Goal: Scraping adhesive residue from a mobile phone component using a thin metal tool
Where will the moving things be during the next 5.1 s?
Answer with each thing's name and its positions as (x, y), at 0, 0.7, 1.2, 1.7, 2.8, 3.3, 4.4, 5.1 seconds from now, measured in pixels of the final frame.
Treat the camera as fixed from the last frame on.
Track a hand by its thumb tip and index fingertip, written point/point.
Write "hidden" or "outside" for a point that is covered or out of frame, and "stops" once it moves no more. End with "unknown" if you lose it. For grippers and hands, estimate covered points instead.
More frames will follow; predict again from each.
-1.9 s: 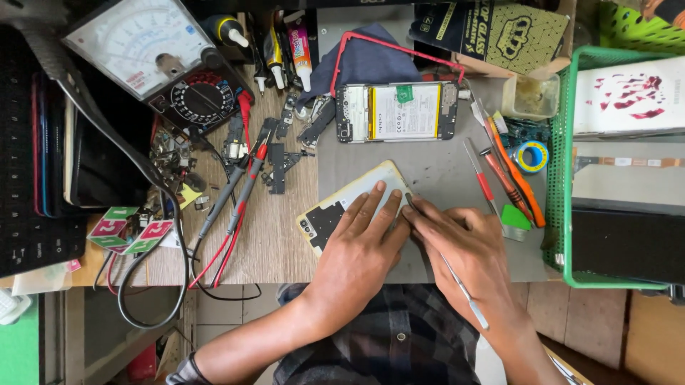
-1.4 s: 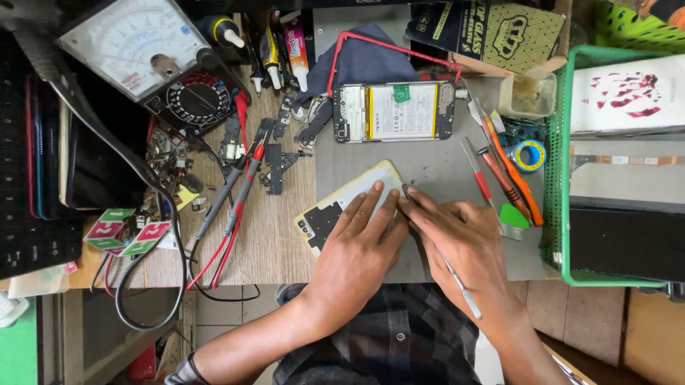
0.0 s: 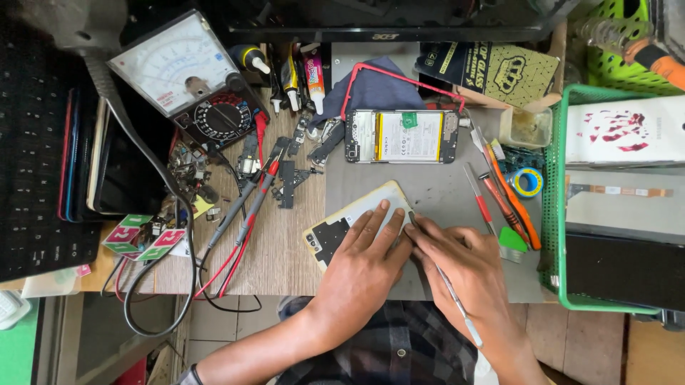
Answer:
thin metal scraping tool: (445, 279) (452, 276) (452, 278) (457, 276) (456, 275) (457, 275) (453, 267) (452, 268)
right hand: (418, 242)/(409, 221) (427, 244)/(422, 229) (426, 244)/(425, 227) (428, 240)/(431, 238) (427, 241)/(425, 236) (428, 244)/(426, 234) (421, 236)/(421, 226) (422, 238)/(420, 228)

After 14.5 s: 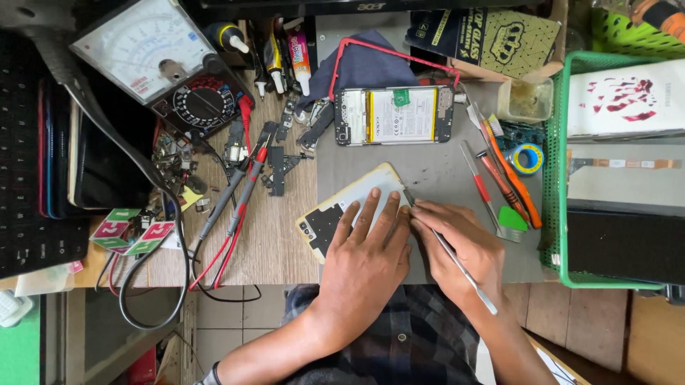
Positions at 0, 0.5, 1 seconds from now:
thin metal scraping tool: (449, 251) (447, 243) (471, 240)
right hand: (416, 222)/(411, 211) (414, 214)/(409, 203) (434, 210)/(437, 194)

